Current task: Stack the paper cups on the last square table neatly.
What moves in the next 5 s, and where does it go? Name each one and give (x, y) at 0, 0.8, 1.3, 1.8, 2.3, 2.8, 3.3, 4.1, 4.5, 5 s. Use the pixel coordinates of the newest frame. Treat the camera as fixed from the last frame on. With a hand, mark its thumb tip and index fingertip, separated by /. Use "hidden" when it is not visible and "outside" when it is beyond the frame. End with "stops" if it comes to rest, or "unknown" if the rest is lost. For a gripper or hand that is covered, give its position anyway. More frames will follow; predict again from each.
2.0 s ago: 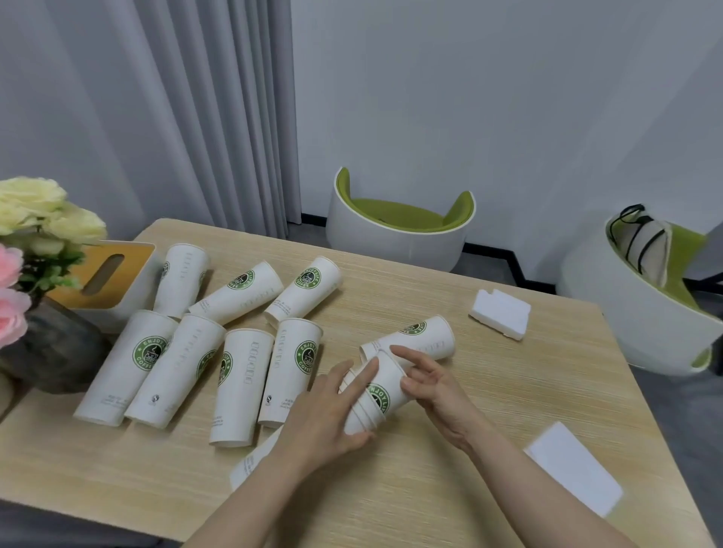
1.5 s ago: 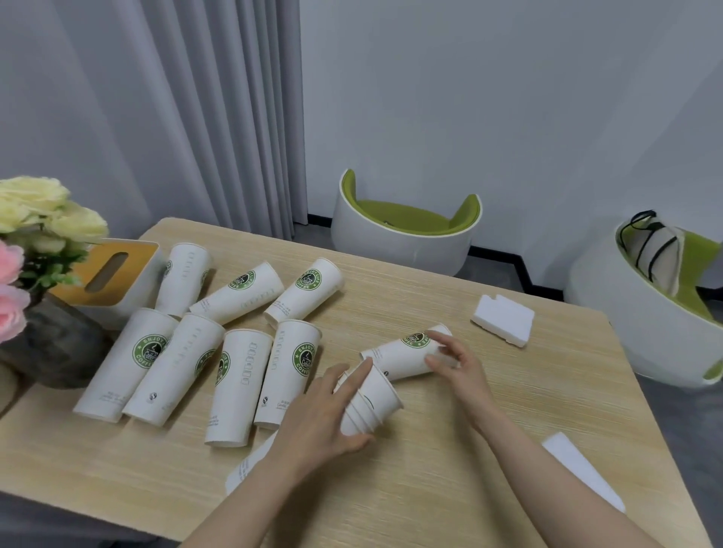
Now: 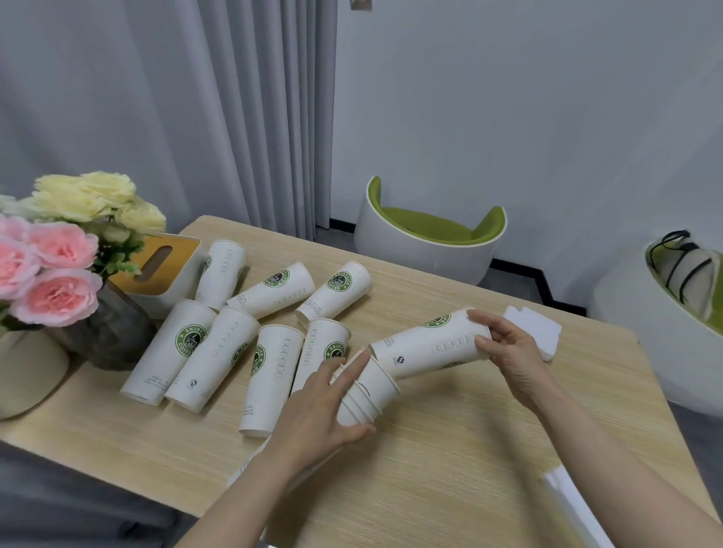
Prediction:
stack of paper cups: (314, 429) (293, 439) (275, 449) (265, 446) (210, 485) (227, 481) (257, 459) (268, 448) (260, 457) (233, 466)
white paper cup with green logo: (432, 346) (329, 377) (291, 399) (269, 385) hidden hidden hidden hidden hidden hidden
white paper cup with green logo: (321, 354) (321, 354) (321, 354) (321, 354) (318, 368) (346, 375) (373, 339) (319, 380) hidden hidden
white paper cup with green logo: (271, 377) (271, 377) (271, 377) (271, 377) (271, 377) (271, 377) (271, 377) (271, 377) (271, 377) (344, 398)
left hand: (377, 425)/(366, 348) (352, 430)/(333, 347) (342, 428)/(311, 338) (327, 422)/(299, 344) (285, 439)/(241, 360) (303, 447)/(262, 367) (324, 429)/(288, 351) (331, 427)/(299, 344) (325, 431)/(288, 349) (303, 438)/(264, 356)
right hand: (473, 342)/(468, 317) (368, 370)/(357, 342) (328, 395)/(314, 366) (316, 379)/(305, 353) (336, 349)/(320, 331) (375, 344)/(360, 334) (416, 324)/(405, 299) (328, 394)/(313, 376) (335, 364)/(327, 341) (363, 370)/(348, 351)

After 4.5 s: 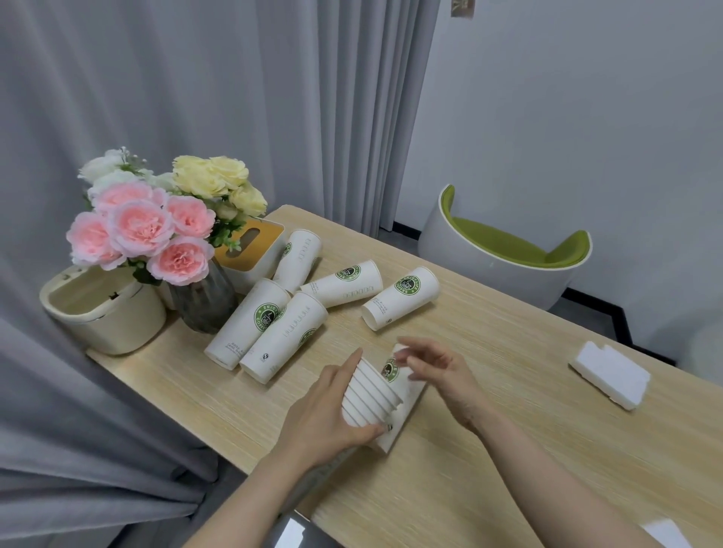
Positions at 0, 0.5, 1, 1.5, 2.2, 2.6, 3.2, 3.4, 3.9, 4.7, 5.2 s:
stack of paper cups: (325, 438) (301, 441) (285, 440) (244, 451) (269, 398) (275, 380) (284, 371) (287, 362) (289, 356) (297, 368) (293, 365)
white paper cup with green logo: (401, 395) (402, 401) (405, 371) (379, 357) (329, 337) (325, 329) hidden hidden hidden hidden hidden
white paper cup with green logo: (401, 298) (401, 298) (401, 298) (401, 298) (401, 298) (401, 298) (401, 298) (399, 298) (402, 306) (417, 296) (378, 310)
left hand: (388, 429)/(362, 342) (367, 430)/(339, 345) (349, 430)/(324, 344) (311, 444)/(294, 351) (329, 394)/(321, 316) (334, 371)/(315, 299) (340, 360)/(327, 295) (342, 351)/(330, 287) (340, 345)/(326, 284) (349, 360)/(334, 293) (344, 356)/(328, 288)
right hand: (402, 366)/(397, 342) (424, 378)/(411, 355) (440, 357)/(429, 335) (434, 347)/(429, 320) (345, 348)/(338, 318) (333, 339)/(327, 316) (386, 304)/(388, 278) (411, 290)/(412, 269) (414, 291)/(415, 276) (448, 294)/(443, 269) (398, 304)/(388, 278)

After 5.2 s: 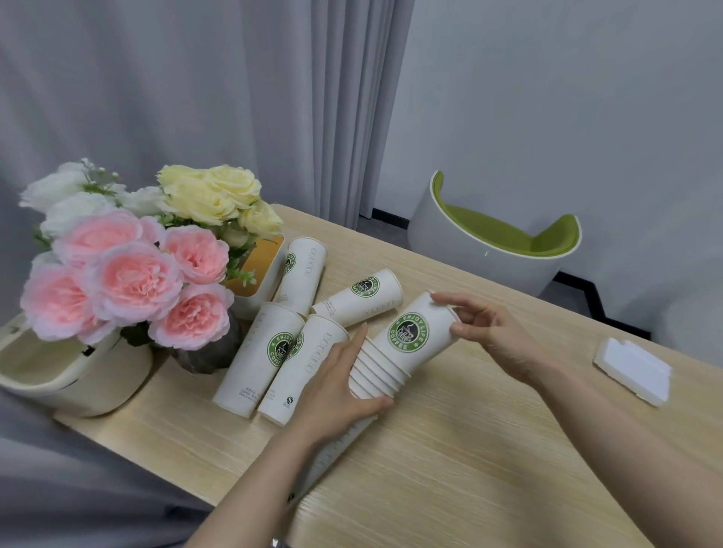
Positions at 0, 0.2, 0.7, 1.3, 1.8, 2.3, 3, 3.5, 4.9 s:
stack of paper cups: (337, 418) (336, 419) (337, 412) (336, 407) (328, 405) (321, 387) (331, 410) (334, 441) (300, 453)
white paper cup with green logo: (415, 333) (396, 344) (385, 347) (383, 348) hidden hidden hidden hidden hidden
white paper cup with green logo: (359, 298) (359, 298) (359, 298) (359, 298) (359, 298) (359, 297) (418, 286) (400, 325) hidden
white paper cup with green logo: (303, 367) (303, 367) (303, 367) (303, 367) (303, 367) (303, 367) (303, 367) (303, 367) (310, 345)
left hand: (394, 399)/(365, 319) (394, 399)/(366, 319) (398, 394)/(362, 308) (399, 382)/(365, 302) (387, 370)/(355, 299) (376, 356)/(339, 289) (389, 374)/(356, 301) (396, 402)/(356, 321) (351, 403)/(307, 337)
right hand: (448, 332)/(433, 302) (423, 341)/(409, 311) (393, 356)/(381, 323) (386, 357)/(372, 325) (401, 308)/(399, 282) (388, 299)/(376, 279) (460, 279)/(452, 248) (428, 307)/(415, 279) (339, 338)/(330, 314)

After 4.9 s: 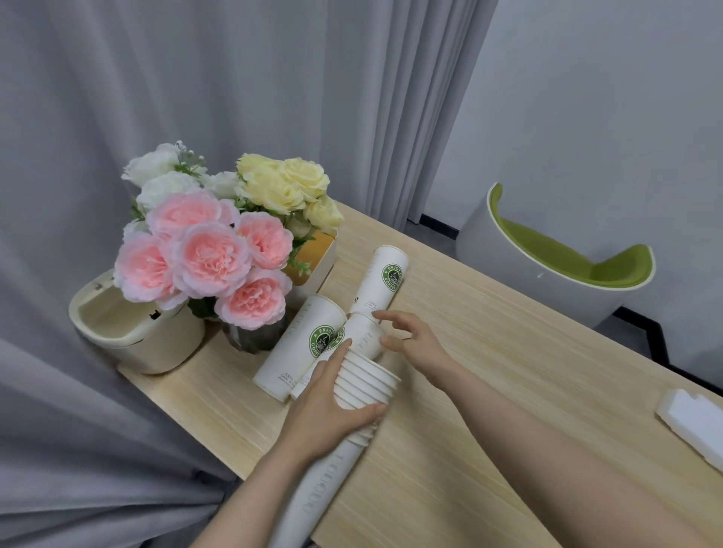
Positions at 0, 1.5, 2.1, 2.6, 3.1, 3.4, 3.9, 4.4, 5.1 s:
stack of paper cups: (331, 446) (352, 442) (352, 439) (342, 418) (337, 398) (331, 392) (333, 394) (345, 418) (352, 450)
white paper cup with green logo: (349, 342) (469, 339) (420, 350) (399, 343) (382, 324) hidden hidden hidden hidden
white paper cup with green logo: (381, 281) (381, 281) (381, 281) (381, 281) (381, 281) (369, 274) (369, 285) (424, 309) (467, 326)
left hand: (387, 407)/(351, 334) (414, 416)/(382, 331) (416, 417)/(389, 330) (404, 394)/(372, 310) (393, 355)/(361, 291) (386, 349)/(357, 287) (390, 356)/(358, 291) (402, 379)/(375, 306) (417, 410)/(389, 327)
right hand: (380, 340)/(374, 315) (522, 331)/(519, 300) (444, 350)/(437, 320) (406, 368)/(398, 337) (387, 338)/(375, 312) (385, 274)/(383, 247) (376, 282)/(372, 258) (453, 302)/(447, 277) (516, 311)/(509, 285)

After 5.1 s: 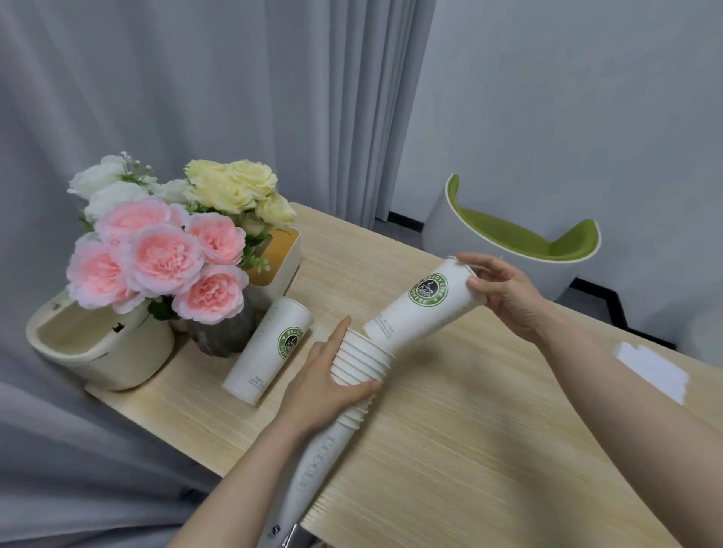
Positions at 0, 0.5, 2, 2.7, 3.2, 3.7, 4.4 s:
stack of paper cups: (323, 429) (325, 431) (279, 428) (282, 433) (339, 418) (358, 410) (337, 428)
white paper cup with green logo: (424, 304) (389, 323) hidden hidden hidden hidden hidden
white paper cup with green logo: (268, 350) (268, 350) (268, 350) (319, 333) (426, 307) (442, 308) (402, 330)
left hand: (381, 385)/(350, 312) (385, 392)/(353, 315) (326, 378)/(287, 321) (331, 384)/(295, 325) (387, 383)/(357, 315) (410, 375)/(382, 303) (397, 396)/(370, 314)
right hand: (464, 284)/(456, 261) (412, 311)/(398, 288) (311, 312)/(299, 290) (352, 322)/(335, 303) (470, 303)/(462, 275) (480, 296)/(469, 271) (414, 334)/(401, 306)

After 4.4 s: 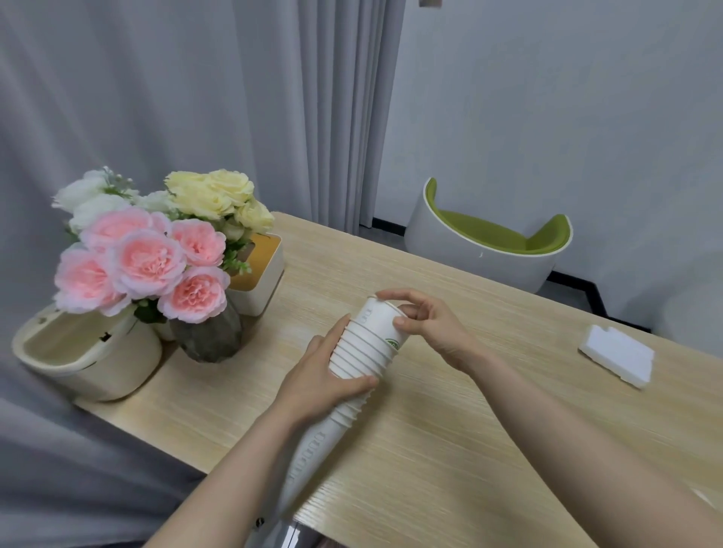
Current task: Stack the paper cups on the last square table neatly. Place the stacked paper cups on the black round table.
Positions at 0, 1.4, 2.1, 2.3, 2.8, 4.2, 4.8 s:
stack of paper cups: (322, 416) (348, 301) (463, 306) (549, 375) outside hidden hidden
left hand: (377, 381)/(349, 308) (349, 271)/(330, 231) (480, 270)/(464, 219) (583, 335)/(565, 270) outside unknown
right hand: (392, 324)/(378, 299) (354, 287)/(383, 240) (478, 292)/(531, 243) (571, 358)/(649, 310) outside unknown

